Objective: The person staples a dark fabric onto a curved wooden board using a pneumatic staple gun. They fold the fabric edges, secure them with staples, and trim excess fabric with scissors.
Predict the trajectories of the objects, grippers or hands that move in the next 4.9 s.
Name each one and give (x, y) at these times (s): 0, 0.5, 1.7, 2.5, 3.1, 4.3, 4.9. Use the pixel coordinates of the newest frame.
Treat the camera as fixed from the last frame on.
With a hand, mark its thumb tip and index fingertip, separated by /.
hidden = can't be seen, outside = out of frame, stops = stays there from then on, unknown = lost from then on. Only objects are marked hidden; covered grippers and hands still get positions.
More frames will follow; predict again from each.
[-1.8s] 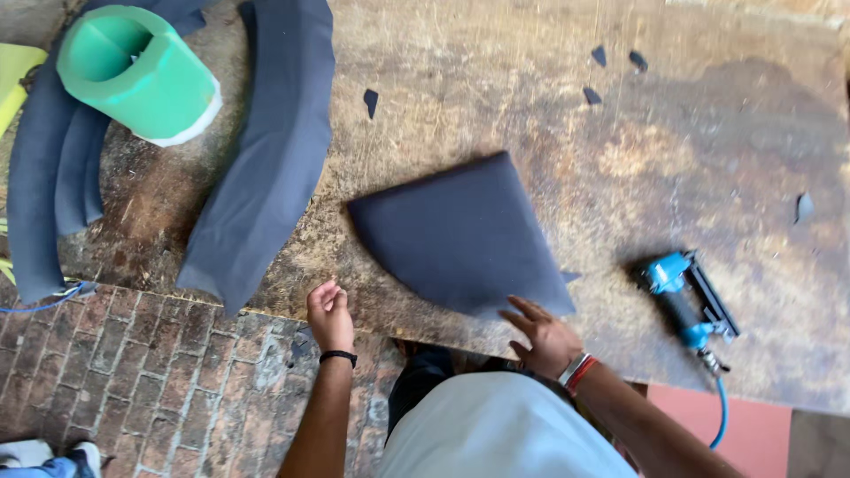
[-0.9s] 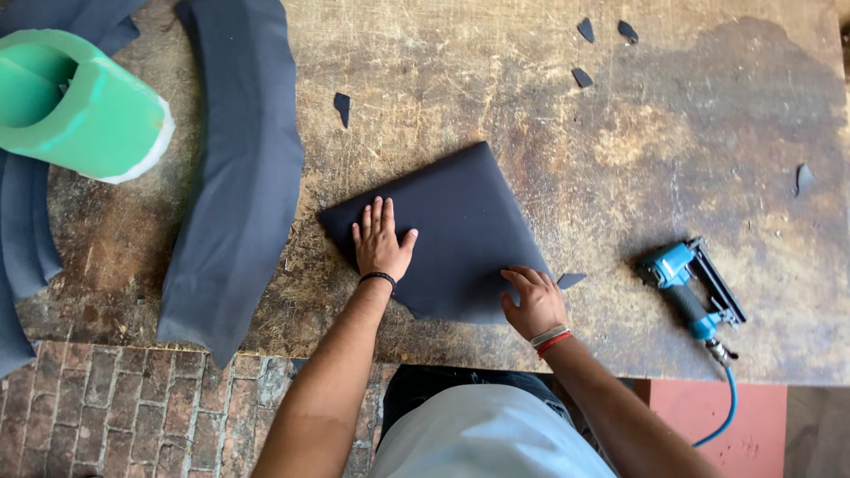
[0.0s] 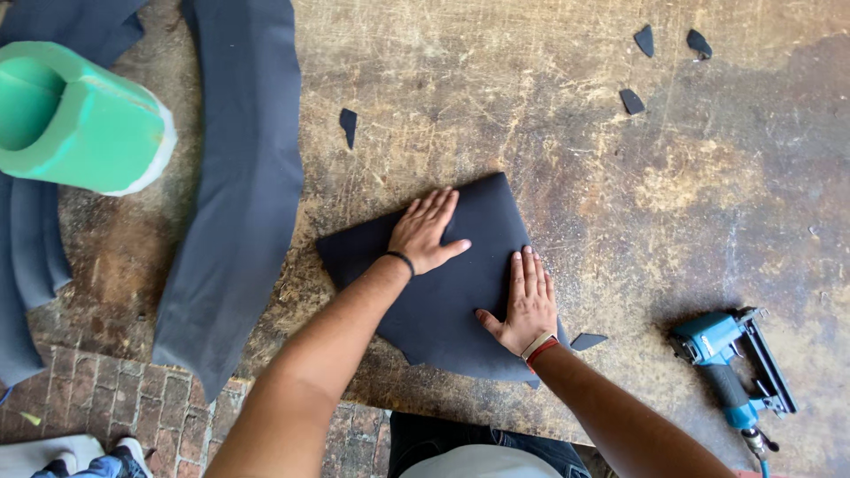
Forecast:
dark fabric-covered quarter-circle panel: (449, 281) (449, 281) (460, 308) (270, 278) (171, 286) (156, 278) (156, 278)
curved board with dark fabric: (243, 193) (243, 193) (243, 193) (243, 193) (267, 166) (554, 286) (537, 296)
left hand: (468, 243)/(452, 189) (459, 239)/(436, 200) (387, 284)/(368, 250) (184, 330)/(209, 363) (113, 358)/(155, 352) (351, 336)/(342, 311) (398, 348)/(386, 319)
right hand: (479, 309)/(522, 252) (485, 305)/(523, 253) (518, 368)/(576, 364) (352, 258)/(369, 244) (279, 286)/(323, 273) (454, 366)/(459, 354) (509, 388)/(507, 382)

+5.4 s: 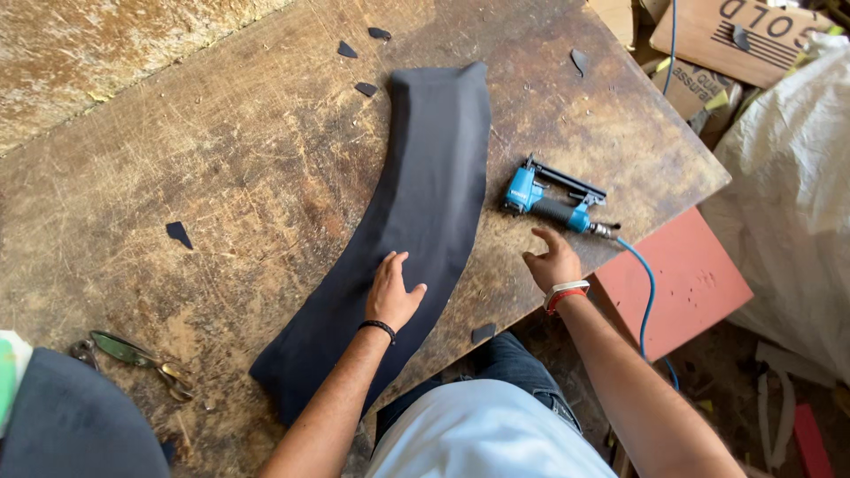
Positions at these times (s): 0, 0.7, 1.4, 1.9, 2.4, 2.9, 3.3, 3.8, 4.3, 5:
curved board with dark fabric: (412, 246) (406, 229) (405, 308) (405, 311) (422, 303) (405, 308) (404, 310) (404, 303) (396, 313) (382, 329)
blue pneumatic staple gun: (554, 197) (585, 106) (596, 102) stops
left hand: (423, 285)/(404, 251) (433, 267)/(385, 225) (429, 349)/(395, 309) (441, 317)/(393, 302) (462, 281)/(415, 269) (463, 289)/(423, 271) (461, 288)/(423, 271) (488, 277)/(450, 257) (295, 372)/(251, 392) (247, 451)/(254, 453)
right hand: (525, 254)/(536, 230) (572, 139)/(575, 116) (485, 176)/(500, 164) (523, 201)/(534, 198) (522, 152)/(526, 146) (500, 164)/(491, 147) (477, 147)/(464, 118) (454, 249)/(432, 230) (451, 246)/(437, 214) (341, 390)/(318, 350)

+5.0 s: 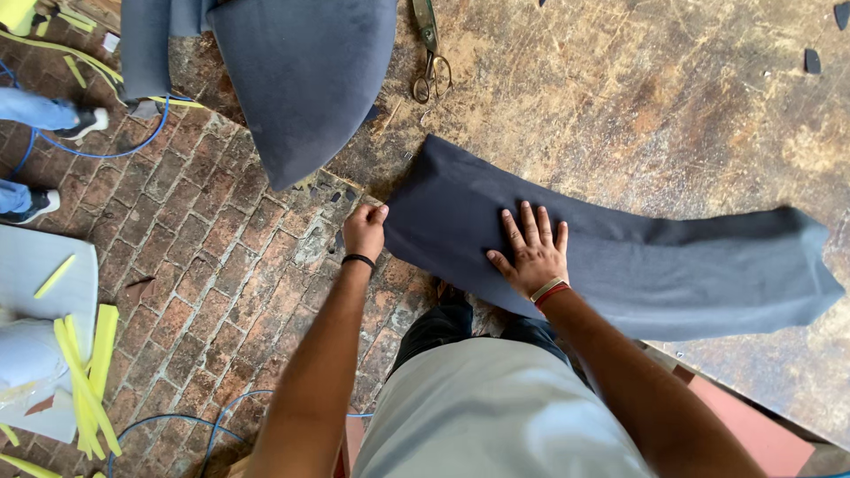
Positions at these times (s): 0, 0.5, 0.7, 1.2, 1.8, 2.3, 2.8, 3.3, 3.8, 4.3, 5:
curved board with dark fabric: (604, 266) (613, 273) (610, 286) (655, 273) (624, 228) stops
left hand: (388, 203)/(384, 209) (391, 200)/(395, 211) (407, 203)/(393, 222) (394, 172)/(397, 181) (426, 161)/(424, 166) (520, 197)/(519, 171) (707, 366)/(777, 319) (692, 341)/(769, 295) (724, 311)/(733, 252) (722, 320)/(731, 258) (723, 313)/(740, 255)
right hand: (487, 251)/(504, 209) (519, 263)/(538, 225) (557, 321)/(595, 277) (680, 294)/(682, 261) (654, 201)/(664, 189) (731, 369)/(742, 368) (755, 327)/(814, 307) (735, 322)/(791, 301) (782, 291)/(773, 294) (773, 292)/(776, 295) (761, 299)/(790, 287)

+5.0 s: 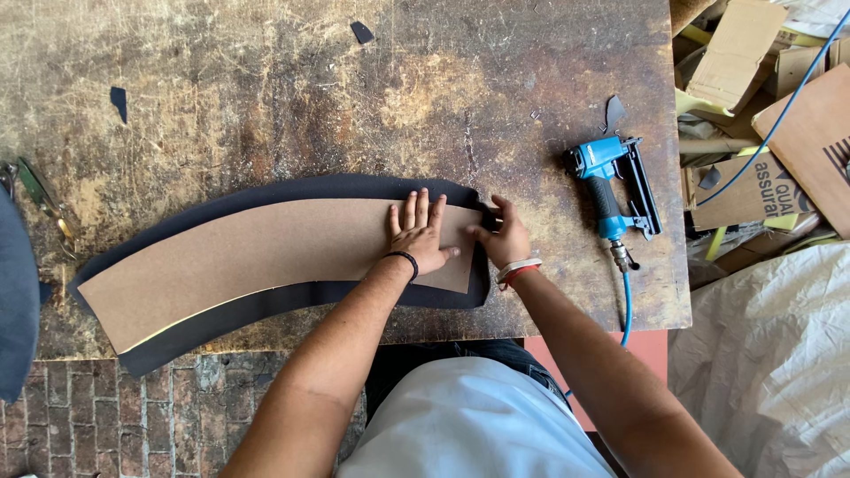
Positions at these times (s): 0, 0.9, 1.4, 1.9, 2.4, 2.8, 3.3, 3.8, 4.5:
blue pneumatic staple gun: (614, 185) (614, 185) (614, 185) (614, 185) (586, 179) (512, 230) (536, 226) (579, 240) (579, 240)
left hand: (456, 251)/(440, 194) (458, 262)/(441, 203) (443, 259)/(464, 216) (452, 260)/(467, 225) (455, 256)/(465, 222) (456, 254)/(467, 220) (457, 253)/(464, 219) (456, 246)/(449, 201) (455, 231)/(436, 199)
right hand: (467, 225)/(492, 197) (480, 218)/(482, 218) (455, 249)/(467, 223) (480, 243)/(488, 242) (548, 212)/(604, 156) (510, 251)/(532, 249) (528, 248)/(546, 242) (528, 264)/(551, 231) (471, 304)/(488, 319)

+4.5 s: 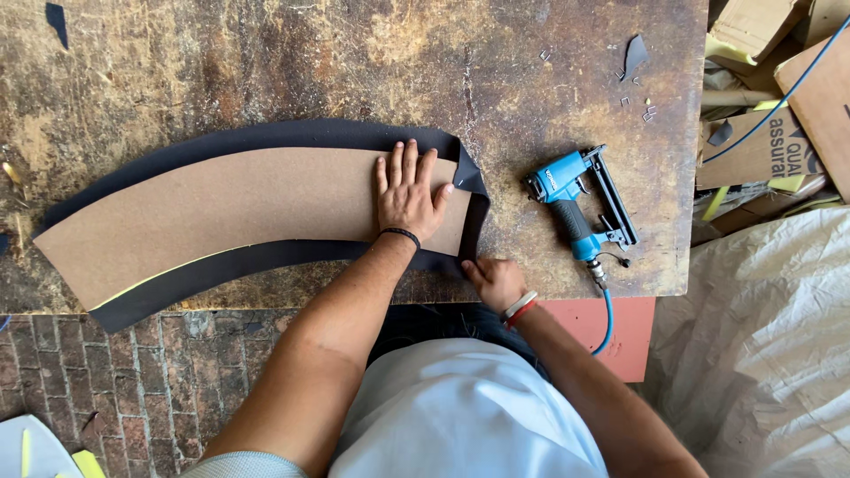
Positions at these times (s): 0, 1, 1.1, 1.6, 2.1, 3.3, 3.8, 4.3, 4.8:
curved board with dark fabric: (259, 202) (252, 194) (252, 193) (247, 195) (248, 195) (306, 157) (346, 143) (324, 147) (331, 150)
blue pneumatic staple gun: (580, 199) (580, 199) (580, 199) (551, 220) (479, 277) (264, 213) (234, 176) (161, 190) (161, 190)
left hand: (448, 184)/(429, 148) (447, 256)/(434, 159) (444, 257)/(435, 160) (444, 256)/(443, 161) (451, 261)/(453, 168) (138, 232)/(129, 235) (193, 213)/(181, 205) (189, 204)/(189, 200) (183, 206)/(195, 209)
right hand: (463, 263)/(480, 277) (439, 269)/(441, 263) (503, 241)/(518, 224) (533, 241)/(566, 210) (476, 295)/(492, 297) (306, 230)/(332, 233) (294, 201)/(278, 152) (187, 247)/(167, 195) (194, 245)/(179, 198)

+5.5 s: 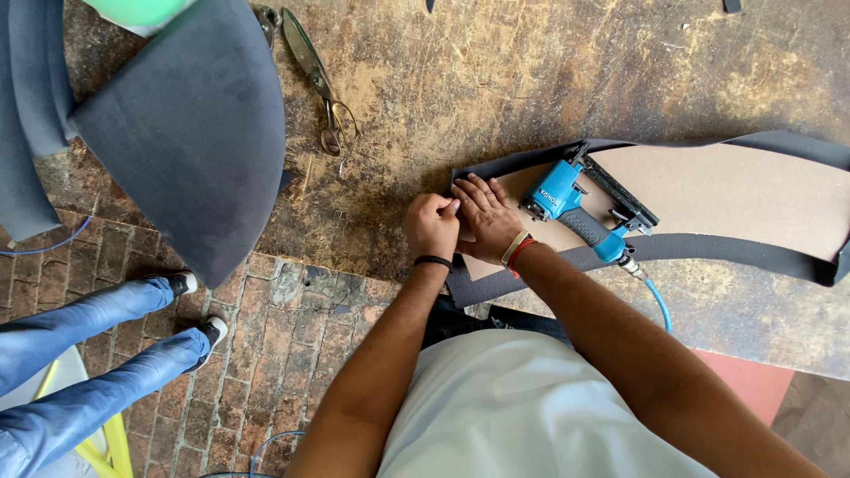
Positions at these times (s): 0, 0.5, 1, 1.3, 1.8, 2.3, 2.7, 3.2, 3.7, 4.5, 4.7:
curved board with dark fabric: (661, 190) (671, 188) (661, 187) (665, 187) (673, 188) (658, 192) (651, 173) (637, 176) (648, 178) (653, 158) (656, 158)
blue pneumatic staple gun: (584, 203) (584, 203) (480, 204) (462, 204) (453, 208) (547, 188) (626, 177) (624, 187) (624, 187) (624, 187) (616, 172)
left hand: (453, 201)/(446, 205) (474, 223)/(458, 198) (479, 216)/(467, 190) (484, 213)/(475, 217) (492, 232)/(486, 223) (474, 243)/(461, 217) (459, 250)/(444, 255) (476, 270)/(470, 262) (442, 200)/(470, 190) (480, 229)/(489, 231) (484, 227)/(490, 230)
right hand: (445, 247)/(451, 180) (558, 249)/(602, 193) (497, 225)/(494, 216) (485, 219)/(486, 220) (482, 222)/(490, 226) (551, 223)/(565, 178) (616, 208)/(619, 157) (436, 261)/(464, 247) (469, 251)/(486, 260) (613, 190)/(641, 144) (611, 204)/(640, 130)

